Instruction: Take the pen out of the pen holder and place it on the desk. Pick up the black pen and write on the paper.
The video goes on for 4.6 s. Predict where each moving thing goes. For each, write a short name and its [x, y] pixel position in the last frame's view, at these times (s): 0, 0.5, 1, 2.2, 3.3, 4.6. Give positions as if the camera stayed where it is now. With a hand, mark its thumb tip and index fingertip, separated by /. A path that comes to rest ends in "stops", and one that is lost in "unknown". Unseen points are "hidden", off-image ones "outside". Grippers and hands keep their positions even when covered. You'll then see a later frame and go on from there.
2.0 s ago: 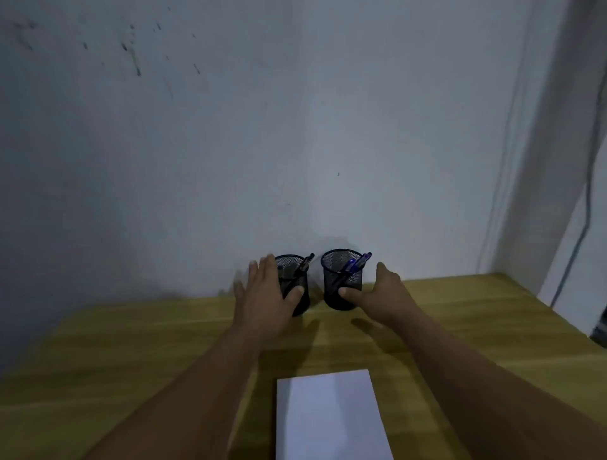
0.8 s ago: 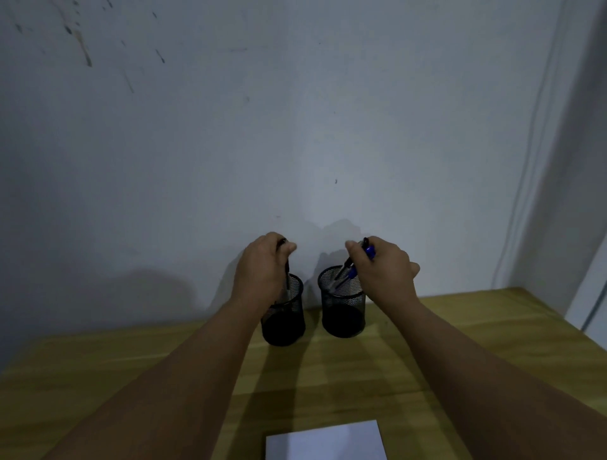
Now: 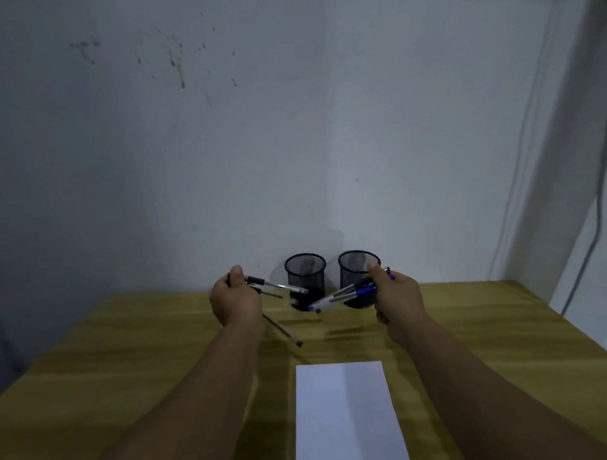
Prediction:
black pen: [279, 327] [283, 346] [284, 342] [287, 331] [339, 317] [358, 319]
blue pen: [352, 297] [335, 323] [337, 333] [326, 342] stops
blue pen: [349, 293] [337, 317] [338, 324] [321, 339] stops
pair of black pens: [269, 286] [274, 307] [283, 315] [278, 317] stops
black pen with white label: [351, 287] [333, 310] [338, 314] [320, 333] stops
left hand: [234, 266]/[243, 275] [241, 295]/[249, 302] [244, 312]/[228, 299] [276, 338]/[274, 308] [313, 333]/[321, 341] [288, 337]/[293, 330]
right hand: [371, 261]/[372, 284] [354, 296]/[357, 308] [367, 315]/[368, 298] [307, 330]/[309, 334] [315, 321]/[310, 331] [341, 320]/[334, 316]

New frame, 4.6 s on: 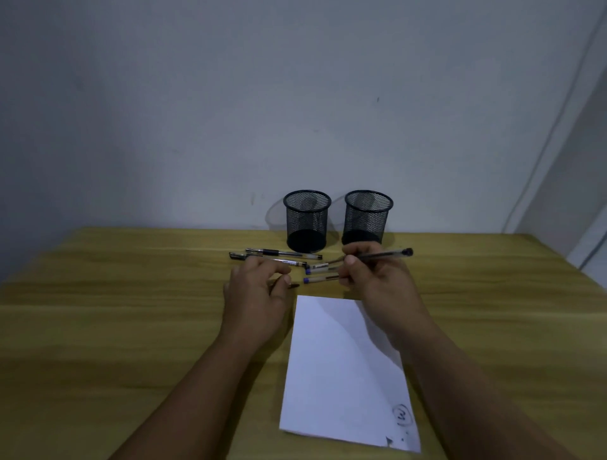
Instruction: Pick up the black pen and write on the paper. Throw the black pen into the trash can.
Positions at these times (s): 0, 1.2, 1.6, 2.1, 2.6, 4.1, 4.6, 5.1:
black pen: [370, 257] [349, 284] [347, 287] [342, 289] [341, 288] [345, 286] [370, 269] [366, 266]
white paper: [347, 368] [381, 356] [379, 350] stops
black pen cap: [288, 285] [284, 287] [284, 287] [284, 287] [284, 287] [284, 287] [284, 286] [308, 278]
left hand: [286, 276]/[292, 269] [313, 323]/[311, 299] [326, 334]/[315, 298] [323, 334]/[309, 304] [318, 328]/[307, 305] [320, 333]/[307, 314] [280, 282]/[274, 267] [293, 279]/[305, 275]
right hand: [350, 257]/[342, 253] [323, 294]/[318, 302] [321, 298]/[316, 307] [316, 300]/[310, 310] [317, 302]/[311, 313] [320, 299]/[317, 311] [351, 261]/[337, 273] [351, 258]/[346, 268]

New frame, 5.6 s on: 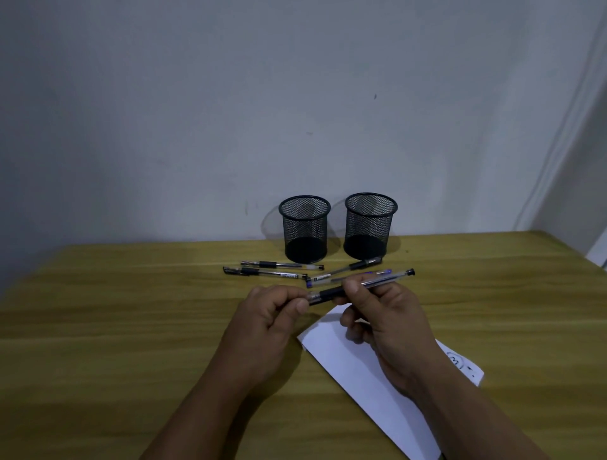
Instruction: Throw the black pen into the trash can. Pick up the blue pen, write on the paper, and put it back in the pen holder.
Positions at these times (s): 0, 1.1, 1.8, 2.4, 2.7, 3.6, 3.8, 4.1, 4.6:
black pen: [358, 286] [382, 276] [424, 252] [493, 255] outside outside hidden hidden hidden
left hand: [303, 298]/[313, 297] [327, 316]/[319, 291] [365, 330]/[340, 307] [461, 342]/[414, 294] outside outside outside outside [474, 334]/[442, 299]
right hand: [346, 285]/[339, 292] [360, 278]/[354, 272] [415, 257]/[408, 256] [480, 270]/[481, 258] outside outside outside outside [515, 307]/[508, 294]

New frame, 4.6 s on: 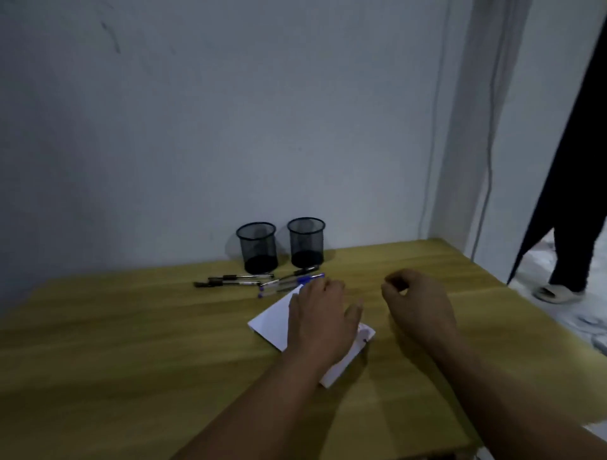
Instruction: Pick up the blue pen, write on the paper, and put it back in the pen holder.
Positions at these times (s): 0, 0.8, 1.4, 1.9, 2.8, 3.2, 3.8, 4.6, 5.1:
blue pen: [291, 286] [294, 286] [302, 252] [302, 264] [300, 276] [301, 272] [285, 291] [283, 297] [284, 295]
white paper: [309, 334] [320, 343] [304, 347] [304, 347] [304, 347] [313, 340] stops
blue pen cap: hidden hidden hidden [272, 288] [262, 298] [257, 300] stops
left hand: [357, 298]/[344, 281] [295, 307]/[291, 294] [281, 277]/[287, 277] [280, 281]/[291, 277] [259, 286]/[259, 290] [282, 325]/[270, 309] [279, 340]/[263, 313] [272, 332]/[260, 311] [274, 334]/[260, 320]
right hand: [386, 281]/[386, 275] [316, 277]/[312, 277] [281, 261]/[280, 267] [284, 265]/[278, 274] [284, 280]/[281, 279] [282, 279]/[279, 277] [265, 309]/[265, 316] [265, 313]/[260, 318] [267, 313]/[265, 319]

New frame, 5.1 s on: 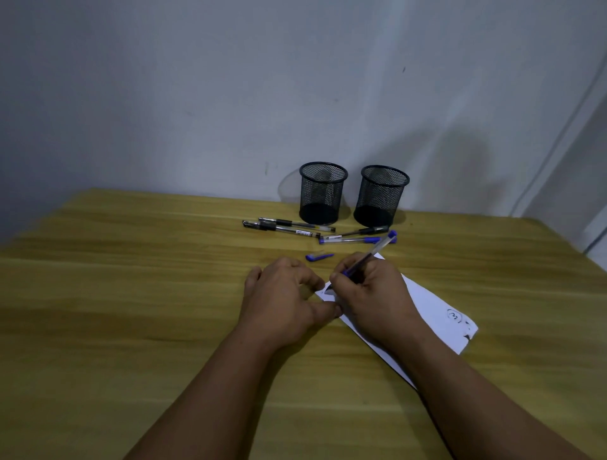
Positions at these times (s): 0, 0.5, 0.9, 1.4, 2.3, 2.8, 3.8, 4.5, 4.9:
blue pen: [363, 260] [364, 260] [364, 261] [366, 257] [384, 221] [380, 225] [366, 229] [382, 206] [419, 162]
blue pen cap: [320, 257] [320, 257] [320, 257] [320, 257] [322, 257] [327, 244] [332, 247] hidden hidden
left hand: [345, 303]/[324, 282] [345, 303]/[325, 282] [343, 303]/[324, 280] [344, 303]/[324, 279] [320, 256]/[314, 251] [325, 241]/[326, 240] [327, 246]/[331, 246] [340, 230]/[334, 215] [395, 202]/[359, 175]
right hand: [337, 276]/[336, 284] [338, 276]/[335, 281] [339, 276]/[336, 281] [340, 275]/[337, 280] [356, 221]/[356, 224] [364, 220]/[361, 226] [343, 231]/[341, 235] [366, 217]/[360, 204] [427, 161]/[424, 159]

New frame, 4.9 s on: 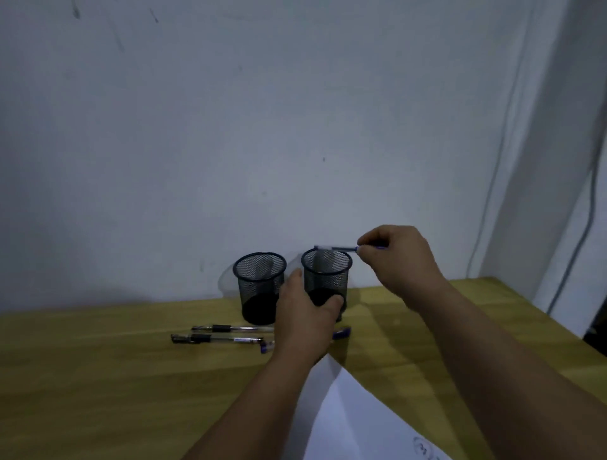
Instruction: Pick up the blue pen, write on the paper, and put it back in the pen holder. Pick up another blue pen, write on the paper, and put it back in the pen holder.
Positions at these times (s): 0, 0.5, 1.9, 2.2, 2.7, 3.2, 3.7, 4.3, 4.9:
blue pen: [353, 248] [345, 254] [335, 272] stops
blue pen: [305, 340] [305, 340] [323, 300] [320, 323] [332, 317] [343, 311] [333, 316] [318, 357] [316, 361]
white paper: [356, 422] [356, 422] [356, 422] [356, 422] [356, 422] [356, 422] [356, 422] outside outside
blue pen cap: hidden hidden hidden [279, 353] [295, 352] [275, 366] stops
left hand: [338, 292]/[298, 264] [351, 284]/[312, 265] [290, 350]/[295, 325] [288, 353]/[293, 352] [285, 348]/[300, 350] [274, 351]/[267, 360] [271, 385]/[267, 366] [300, 459]/[268, 386] [295, 450]/[271, 391]
right hand: [361, 247]/[357, 244] [328, 251]/[340, 254] [298, 330]/[293, 326] [294, 331]/[287, 341] [308, 323]/[301, 334] [318, 316]/[313, 323] [304, 326]/[302, 335] [281, 382]/[282, 389] [283, 387]/[281, 398]

